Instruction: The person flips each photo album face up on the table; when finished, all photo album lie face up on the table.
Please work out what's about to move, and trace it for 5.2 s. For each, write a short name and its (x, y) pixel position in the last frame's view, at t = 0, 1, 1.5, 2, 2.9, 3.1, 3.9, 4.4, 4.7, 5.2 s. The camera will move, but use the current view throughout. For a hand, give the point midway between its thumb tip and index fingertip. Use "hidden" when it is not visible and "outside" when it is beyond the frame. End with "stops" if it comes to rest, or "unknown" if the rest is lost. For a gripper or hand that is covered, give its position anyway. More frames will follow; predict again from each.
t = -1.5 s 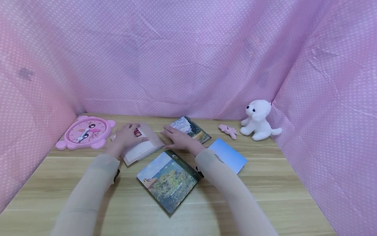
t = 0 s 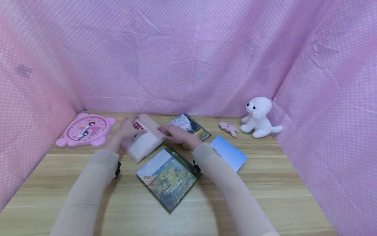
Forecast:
pale pink photo album with red characters: (143, 138) (145, 132) (147, 126) (145, 123) (140, 127) (140, 128) (141, 135) (139, 139) (139, 140) (138, 141)
left hand: (139, 123) (135, 114) (133, 110) (130, 109) (125, 113) (124, 113) (121, 123) (120, 132) (120, 134) (118, 139)
right hand: (157, 133) (156, 125) (154, 122) (149, 122) (149, 135) (151, 137) (153, 140) (152, 143) stops

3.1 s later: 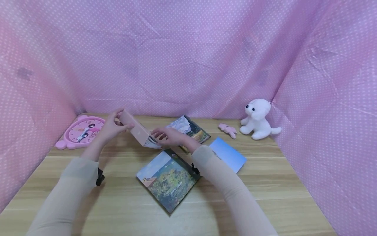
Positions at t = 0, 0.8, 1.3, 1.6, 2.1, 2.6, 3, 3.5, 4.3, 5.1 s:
pale pink photo album with red characters: (140, 130) (141, 137) (139, 141) (139, 142) stops
left hand: (124, 115) (121, 125) (120, 133) (120, 136) (118, 141) (118, 143) (128, 134) (148, 127) (173, 133) (175, 135)
right hand: (151, 139) (153, 142) (152, 145) (153, 145) (152, 146) (152, 145) (160, 138) (177, 134) (202, 132) (202, 134)

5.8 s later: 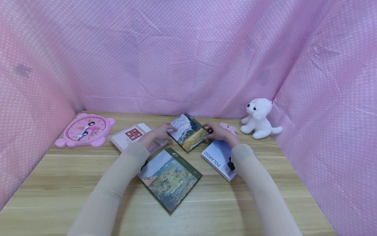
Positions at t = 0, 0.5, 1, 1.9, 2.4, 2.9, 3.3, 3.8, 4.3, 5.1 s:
photo album with wheat field and clouds painting: (188, 132) (189, 131) (189, 131) (189, 130) (190, 125) (189, 124) (187, 125) (184, 126) (182, 130) (183, 133)
left hand: (173, 135) (172, 129) (173, 124) (176, 114) (176, 110) (173, 110) (171, 112) (167, 116) (164, 120) (165, 125)
right hand: (202, 132) (203, 130) (203, 127) (203, 124) (203, 124) (198, 127) (196, 129) (194, 132) (189, 136) (191, 142)

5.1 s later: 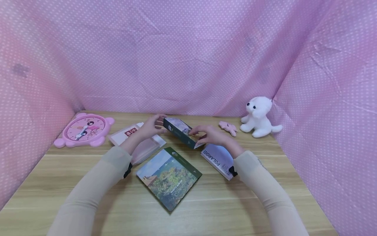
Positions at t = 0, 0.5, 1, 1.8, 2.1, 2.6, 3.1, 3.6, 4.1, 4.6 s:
left hand: (164, 124) (162, 127) (161, 128) (160, 129) (161, 127) (162, 136) (164, 150) (163, 158) stops
right hand: (191, 141) (189, 141) (186, 140) (186, 140) (189, 138) (193, 147) (190, 163) (191, 177) stops

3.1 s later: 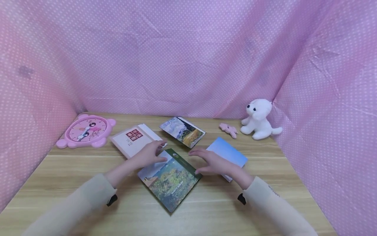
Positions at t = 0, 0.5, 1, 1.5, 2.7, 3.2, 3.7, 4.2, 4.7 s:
green photo album with flower garden painting: (170, 180) (170, 180) (171, 180) (172, 181) (179, 177) (184, 171) (189, 161) (190, 156) (187, 158)
left hand: (165, 151) (164, 159) (164, 159) (164, 158) (167, 151) (168, 147) (169, 142) (168, 144) (166, 147)
right hand: (190, 164) (191, 178) (191, 177) (192, 177) (199, 171) (201, 166) (203, 162) (202, 166) (199, 169)

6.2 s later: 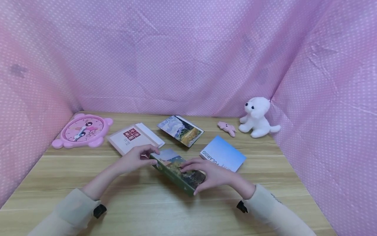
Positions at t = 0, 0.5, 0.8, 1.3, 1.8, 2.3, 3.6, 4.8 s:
green photo album with flower garden painting: (178, 171) (178, 174) (177, 173) (176, 175) (174, 179) stops
left hand: (156, 159) (156, 165) (155, 167) (153, 171) (151, 175) (156, 164) (196, 153) (203, 162)
right hand: (185, 185) (184, 190) (182, 190) (178, 193) (177, 197) (186, 184) (226, 158) (237, 158)

